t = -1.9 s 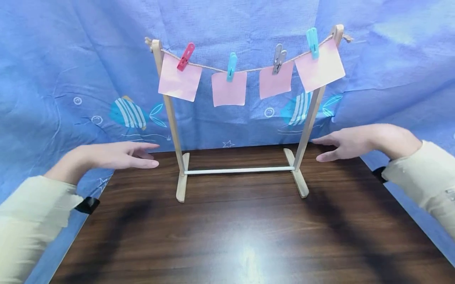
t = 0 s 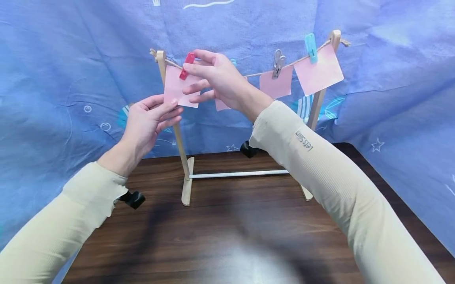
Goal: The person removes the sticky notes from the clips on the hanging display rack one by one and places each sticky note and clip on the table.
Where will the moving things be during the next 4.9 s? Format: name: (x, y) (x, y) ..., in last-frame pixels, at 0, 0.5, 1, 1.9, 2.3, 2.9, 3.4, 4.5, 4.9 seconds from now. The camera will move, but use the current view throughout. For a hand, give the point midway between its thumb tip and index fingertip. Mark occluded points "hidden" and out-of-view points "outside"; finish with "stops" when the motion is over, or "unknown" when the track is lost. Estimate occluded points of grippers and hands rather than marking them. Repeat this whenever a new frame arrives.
pink sticky note: (181, 88) (181, 93) (181, 94) (182, 93) (189, 112) (210, 172) (218, 195) (210, 200) (209, 196)
red clothespin: (187, 65) (185, 74) (185, 74) (194, 62) (219, 72) (282, 154) (280, 179) (291, 186) (292, 185)
left hand: (174, 97) (176, 103) (176, 104) (175, 103) (177, 117) (199, 165) (209, 188) (202, 193) (200, 190)
right hand: (185, 56) (181, 57) (180, 61) (194, 48) (220, 64) (284, 157) (284, 180) (295, 186) (296, 185)

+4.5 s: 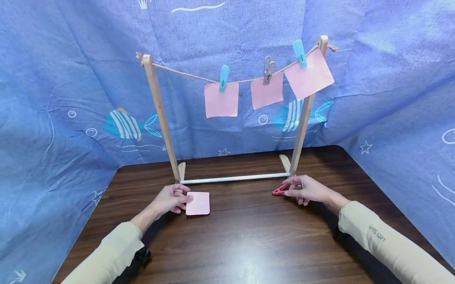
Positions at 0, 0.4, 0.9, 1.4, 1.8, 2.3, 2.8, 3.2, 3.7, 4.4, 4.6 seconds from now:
left hand: (190, 196) (188, 193) (185, 190) (185, 189) (185, 191) (188, 185) (195, 165) (199, 142) (204, 114) (211, 96) (213, 98)
right hand: (285, 190) (286, 189) (286, 187) (286, 186) (286, 186) (282, 175) (268, 161) (259, 145) (245, 106) (231, 74) (229, 73)

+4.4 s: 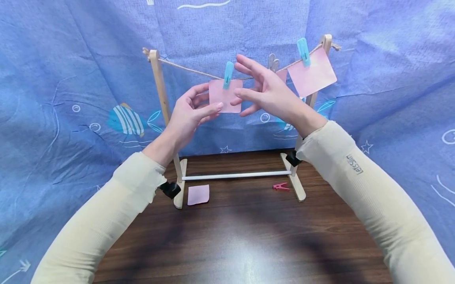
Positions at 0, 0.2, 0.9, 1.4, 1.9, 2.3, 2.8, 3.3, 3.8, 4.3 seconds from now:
pink sticky note: (225, 96) (225, 97) (223, 100) (221, 102) (221, 102) (220, 103) (219, 104) stops
light blue clothespin: (228, 75) (228, 75) (228, 75) (228, 81) (227, 81) (228, 83) (230, 85) (230, 87) (230, 89) (231, 86)
left hand: (216, 93) (217, 95) (217, 101) (216, 101) (215, 102) (213, 102) (212, 103) stops
right hand: (235, 71) (234, 70) (231, 69) (227, 67) (224, 69) (226, 76) (231, 83) (231, 86) (232, 89) (234, 86)

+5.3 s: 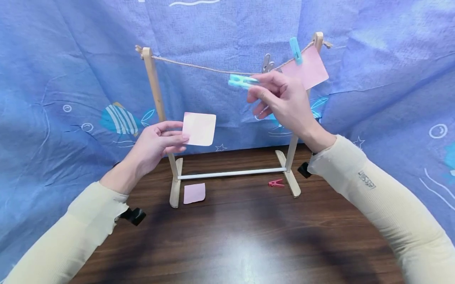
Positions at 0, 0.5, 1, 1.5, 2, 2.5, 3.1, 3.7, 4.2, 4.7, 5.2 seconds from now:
pink sticky note: (199, 129) (194, 161) (196, 191) (196, 206) (195, 212) (192, 215) (194, 220) stops
light blue clothespin: (242, 81) (260, 137) (268, 173) (275, 189) (279, 192) (280, 194) stops
left hand: (186, 130) (182, 161) (186, 189) (186, 202) (184, 206) (182, 205) (179, 200) (181, 204) (190, 189) (207, 161) (219, 132)
right hand: (252, 85) (267, 141) (274, 176) (279, 191) (283, 194) (285, 197) (285, 195) (286, 192) (282, 176) (274, 157) (267, 133)

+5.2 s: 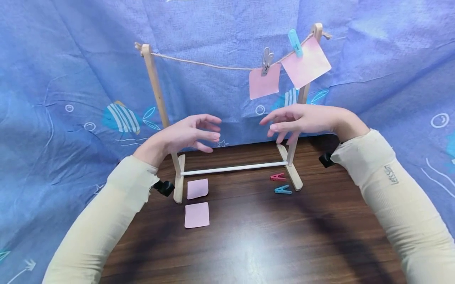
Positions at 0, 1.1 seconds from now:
left hand: (219, 128) (242, 91)
right hand: (268, 127) (285, 65)

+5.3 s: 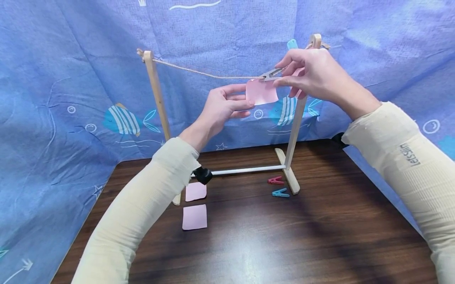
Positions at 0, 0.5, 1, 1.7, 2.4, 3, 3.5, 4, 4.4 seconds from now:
pink sticky note: (262, 92) (256, 88) (252, 148) (224, 207) (225, 213) stops
gray clothespin: (271, 76) (274, 65) (272, 109) (260, 186) (257, 201) stops
left hand: (253, 93) (247, 95) (240, 147) (217, 203) (220, 206) (218, 200) (214, 198) (210, 203) (210, 202)
right hand: (277, 77) (283, 68) (281, 111) (266, 189) (261, 205) (260, 203) (261, 200) (264, 190) (266, 188)

